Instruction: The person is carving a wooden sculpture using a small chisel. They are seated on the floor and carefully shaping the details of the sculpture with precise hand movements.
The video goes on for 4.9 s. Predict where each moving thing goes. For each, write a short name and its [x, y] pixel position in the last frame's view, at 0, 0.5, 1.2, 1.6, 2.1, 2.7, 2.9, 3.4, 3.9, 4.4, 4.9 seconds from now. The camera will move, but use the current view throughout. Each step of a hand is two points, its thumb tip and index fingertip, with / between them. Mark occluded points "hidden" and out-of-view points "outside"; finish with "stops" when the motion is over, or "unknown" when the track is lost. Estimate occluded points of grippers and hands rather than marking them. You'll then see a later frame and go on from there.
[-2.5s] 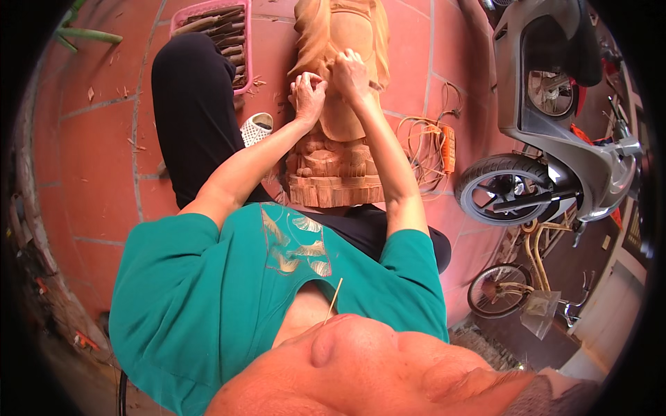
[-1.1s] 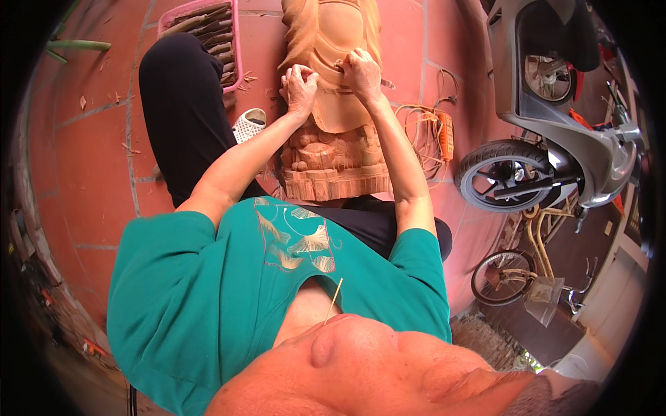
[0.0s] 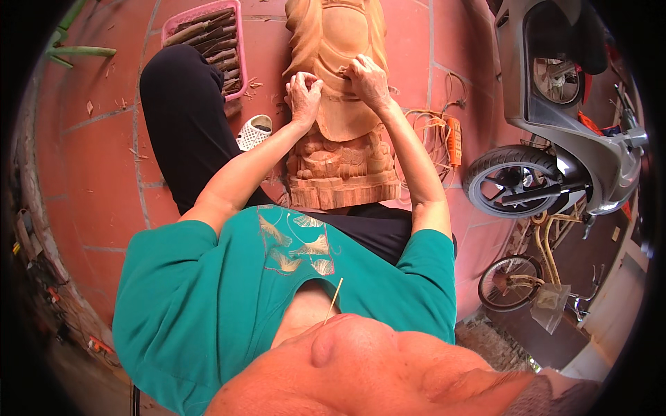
small wood carving chisel: [365, 80] [366, 79] [350, 72] [320, 49] [322, 60] [319, 67] [333, 60] [324, 62] [318, 63] [316, 63] [339, 53]
left hand: [319, 82]/[312, 81] [320, 83]/[312, 80] [345, 81]/[342, 72] [322, 52]/[329, 48] [332, 63]/[327, 59] [341, 67]/[334, 63] [354, 59]/[348, 56] [347, 63]/[341, 59] [341, 64]/[335, 61] [339, 63]/[333, 59] [363, 55]/[356, 51]
right hand: [347, 70]/[352, 69] [347, 68]/[352, 68] [353, 64]/[355, 68] [380, 87]/[380, 86] [369, 87]/[369, 87] [371, 91]/[370, 89] [369, 88]/[369, 86] [372, 91]/[371, 89] stops

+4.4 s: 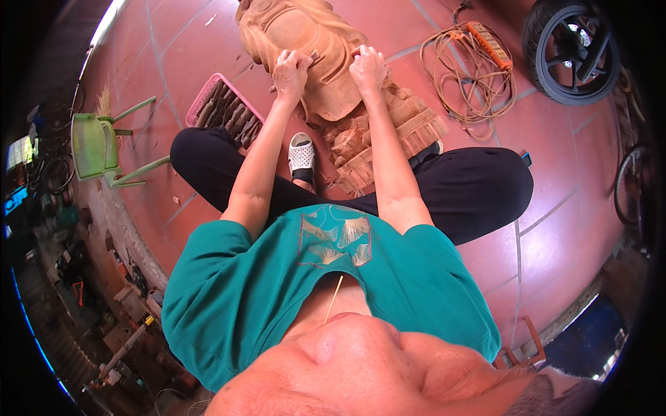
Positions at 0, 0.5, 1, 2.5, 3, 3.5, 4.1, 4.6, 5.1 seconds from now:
small wood carving chisel: [295, 72] [306, 50] [302, 48] [303, 65] [301, 64] [303, 49] [300, 43] [287, 67] [295, 70]
left hand: [310, 57]/[305, 58] [323, 36]/[317, 37] [321, 36]/[313, 36] [318, 51]/[313, 53] [320, 52]/[313, 51] [322, 35]/[315, 37] [318, 34]/[311, 34] [303, 59]/[299, 56] [304, 56]/[301, 56]

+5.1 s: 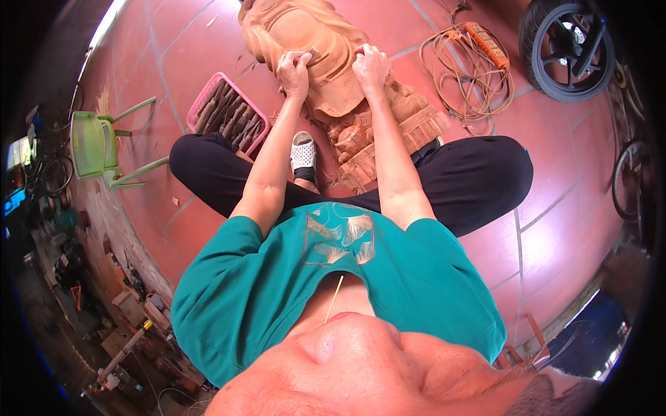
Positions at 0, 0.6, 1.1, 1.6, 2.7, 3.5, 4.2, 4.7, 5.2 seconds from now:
small wood carving chisel: [298, 69] [302, 54] [244, 66] [212, 61] [200, 66] [200, 68] [273, 50] [292, 47] [291, 52]
left hand: [307, 54]/[304, 54] [318, 42]/[311, 42] [261, 52]/[254, 54] [230, 45]/[225, 46] [214, 42]/[211, 43] [213, 45]/[209, 44] [288, 41]/[285, 39] [310, 32]/[305, 32] [306, 36]/[304, 37]
right hand: [361, 55]/[358, 52] [358, 54]/[355, 53] [353, 51]/[352, 49] [290, 93]/[302, 62] [287, 99]/[292, 73] [288, 72]/[291, 47] [342, 46]/[347, 40] [340, 48]/[345, 44] [341, 50]/[343, 47]

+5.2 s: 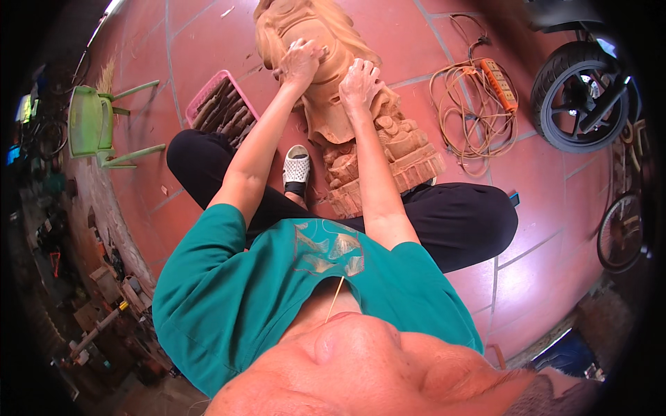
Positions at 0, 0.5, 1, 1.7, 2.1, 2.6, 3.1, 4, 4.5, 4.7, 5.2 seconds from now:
small wood carving chisel: [301, 62] [301, 67] [301, 66] [297, 62] [298, 63] [299, 48] [304, 42] [300, 61] [311, 51] [307, 38] [304, 49]
left hand: [319, 48]/[317, 49] [319, 55]/[315, 57] [318, 54]/[316, 56] [316, 52]/[311, 50] [317, 52]/[312, 50] [320, 37]/[313, 35] [324, 31]/[320, 31] [318, 47]/[315, 47] [333, 40]/[329, 41] [326, 30]/[321, 33] [324, 39]/[316, 40]
right hand: [352, 70]/[355, 66] [352, 70]/[356, 66] [351, 71]/[355, 64] [348, 70]/[353, 62] [352, 70]/[355, 64] [348, 69]/[353, 62] [336, 69]/[353, 62] stops

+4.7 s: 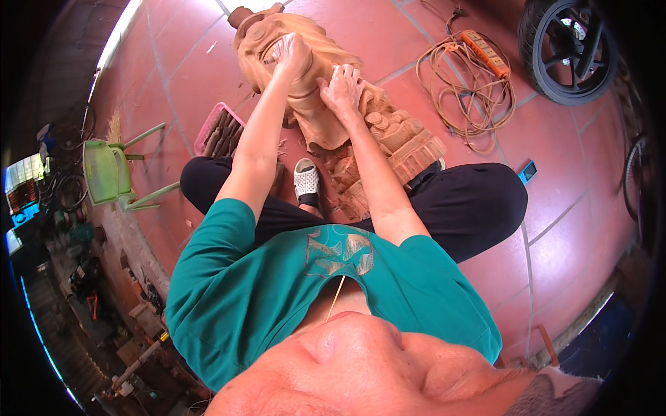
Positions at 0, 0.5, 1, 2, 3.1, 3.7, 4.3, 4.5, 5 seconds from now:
small wood carving chisel: [289, 55] [290, 66] [286, 79] [285, 77] [286, 91] [283, 84] [286, 75] [284, 86] [273, 88]
left hand: [304, 44]/[301, 47] [305, 52]/[299, 54] [303, 64]/[303, 64] [301, 62]/[299, 61] [300, 77]/[296, 76] [300, 71]/[297, 70] [299, 61]/[295, 62] [300, 72]/[297, 72] [287, 71]/[282, 70]

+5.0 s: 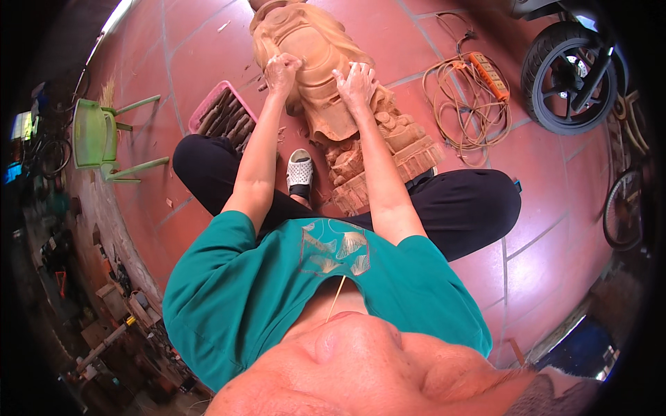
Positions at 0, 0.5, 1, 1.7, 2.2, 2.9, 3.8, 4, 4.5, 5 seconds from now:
small wood carving chisel: [280, 76] [284, 78] [296, 75] [285, 82] [277, 82] [287, 80] [292, 69] [295, 76] [294, 72] [290, 68]
left hand: [297, 62]/[292, 60] [302, 66]/[297, 66] [311, 63]/[307, 64] [302, 65]/[299, 67] [295, 65]/[289, 67] [302, 64]/[298, 65] [311, 56]/[304, 58] [313, 64]/[307, 65] [312, 58]/[306, 60] [307, 53]/[301, 55]

